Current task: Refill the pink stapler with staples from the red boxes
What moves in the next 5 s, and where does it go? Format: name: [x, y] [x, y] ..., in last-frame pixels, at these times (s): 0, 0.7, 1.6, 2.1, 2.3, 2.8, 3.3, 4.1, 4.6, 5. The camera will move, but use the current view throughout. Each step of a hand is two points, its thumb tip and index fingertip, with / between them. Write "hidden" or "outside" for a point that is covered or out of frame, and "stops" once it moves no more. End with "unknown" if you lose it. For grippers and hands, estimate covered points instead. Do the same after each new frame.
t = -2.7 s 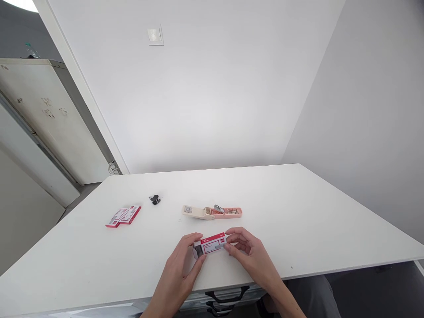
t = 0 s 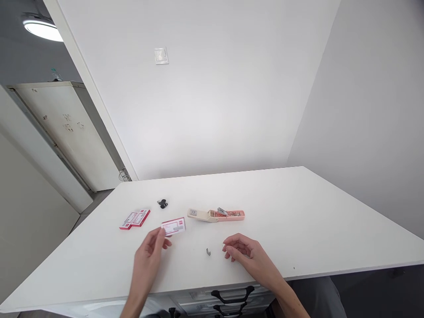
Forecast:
red and white staple box: [174, 227] [143, 234] [148, 227] stops
strip of staples: [208, 252] [208, 252] [207, 252] [219, 240] [231, 224] [224, 203] [218, 209] [216, 210] hidden hidden
left hand: [166, 231]/[167, 232] [147, 243]/[147, 230] [189, 216]/[192, 203] [195, 221]/[198, 211] [195, 222]/[198, 213] [195, 226]/[196, 220] [196, 226]/[197, 221] [196, 226]/[197, 221] [196, 225]/[196, 221] [200, 228]/[200, 223]
right hand: [228, 245]/[224, 248] [227, 247]/[223, 252] [212, 252]/[210, 254] [220, 240]/[217, 239] [230, 225]/[230, 223] [227, 204]/[223, 204] [225, 209]/[220, 209] [222, 214]/[217, 211] [235, 194]/[230, 204] [223, 205]/[219, 201]

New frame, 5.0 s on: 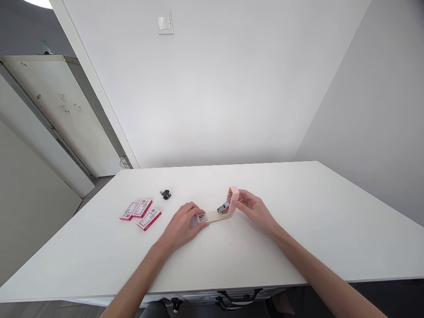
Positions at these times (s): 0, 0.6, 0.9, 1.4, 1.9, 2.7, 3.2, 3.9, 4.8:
pink stapler: [222, 210] [219, 214] [219, 216] [225, 209] [227, 208] [227, 218] [231, 216] stops
red and white staple box: [149, 219] [149, 219] [149, 219] [149, 219] [149, 219] [156, 223] [228, 231] [234, 230] [234, 230]
left hand: [207, 223]/[206, 217] [213, 230]/[210, 220] [213, 229]/[208, 218] [193, 207]/[192, 200] [185, 209]/[182, 198] [163, 241]/[155, 220] [218, 253]/[223, 227] [165, 213]/[160, 200] [150, 216]/[146, 203]
right hand: [235, 199]/[229, 194] [224, 215]/[218, 207] [222, 219]/[215, 208] [228, 211]/[225, 204] [233, 208]/[228, 203] [234, 208]/[227, 198] [235, 208]/[230, 194] [245, 192]/[243, 190] [240, 196]/[239, 194]

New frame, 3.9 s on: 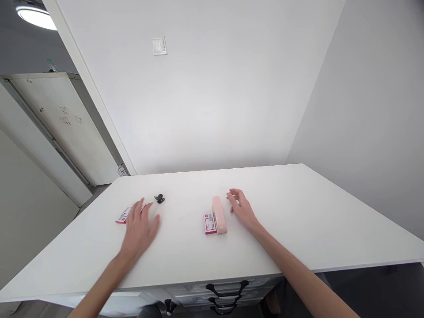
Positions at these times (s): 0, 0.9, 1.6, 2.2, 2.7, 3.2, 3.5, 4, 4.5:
red and white staple box: hidden [142, 212] [145, 218] [168, 222] [197, 217] [197, 216] [201, 217] [209, 219] [212, 229]
red and white staple box: [123, 216] [126, 215] hidden hidden [186, 215] [187, 220] [191, 220] [201, 222] [210, 215]
left hand: [157, 215]/[153, 204] [144, 219]/[140, 208] [144, 221]/[144, 213] [167, 226]/[170, 215] [199, 227]/[201, 204] [200, 226]/[201, 203] [206, 228]/[202, 201] [217, 236]/[210, 202] [210, 210]/[214, 196]
right hand: [229, 194]/[229, 192] [226, 198]/[225, 197] stops

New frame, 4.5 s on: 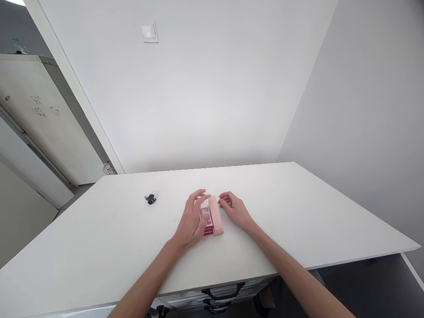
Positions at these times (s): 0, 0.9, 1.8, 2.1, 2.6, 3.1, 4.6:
black binder clips: [150, 199] [150, 199] [151, 198] [185, 198] [204, 206] stops
left hand: [206, 211]/[210, 196] [201, 204]/[202, 204] [168, 205]/[161, 194] [183, 203]/[184, 191] [195, 208]/[203, 200] [188, 206]/[194, 200] [165, 201]/[169, 199]
right hand: [222, 200]/[220, 199] [223, 202]/[220, 200] [222, 203]/[220, 200] [223, 202]/[220, 200] [223, 202]/[221, 200] [223, 203]/[221, 201] [201, 236]/[194, 224]

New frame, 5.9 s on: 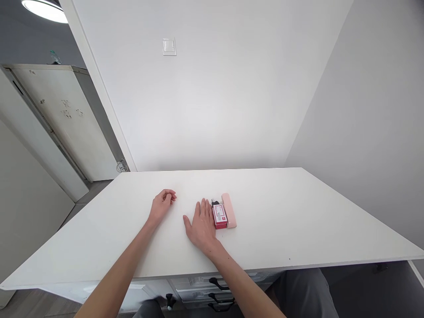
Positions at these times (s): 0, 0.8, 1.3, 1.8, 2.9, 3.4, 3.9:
pink stapler: [229, 210] [263, 206] [278, 204] [287, 205] [295, 203] stops
red and white staple box: [221, 227] [255, 221] [270, 218] [280, 218] [288, 216] stops
red and white staple box: [221, 224] [255, 218] [270, 216] [280, 215] [289, 213] stops
red and white staple box: [219, 214] [253, 208] [267, 206] [277, 206] [285, 205] stops
black binder clips: [215, 202] [246, 198] [258, 196] [266, 196] [274, 196] stops
left hand: [171, 196]/[175, 195] [173, 196]/[176, 195] [173, 196]/[176, 195] [173, 195]/[176, 195] [176, 195]/[179, 195] [182, 199]/[185, 200] [184, 202]/[186, 204]
right hand: [186, 216]/[199, 203] [221, 205]/[231, 196] [235, 203]/[242, 194] [243, 203]/[250, 194] [247, 197]/[253, 189] [242, 201]/[236, 199] [242, 202]/[235, 201]

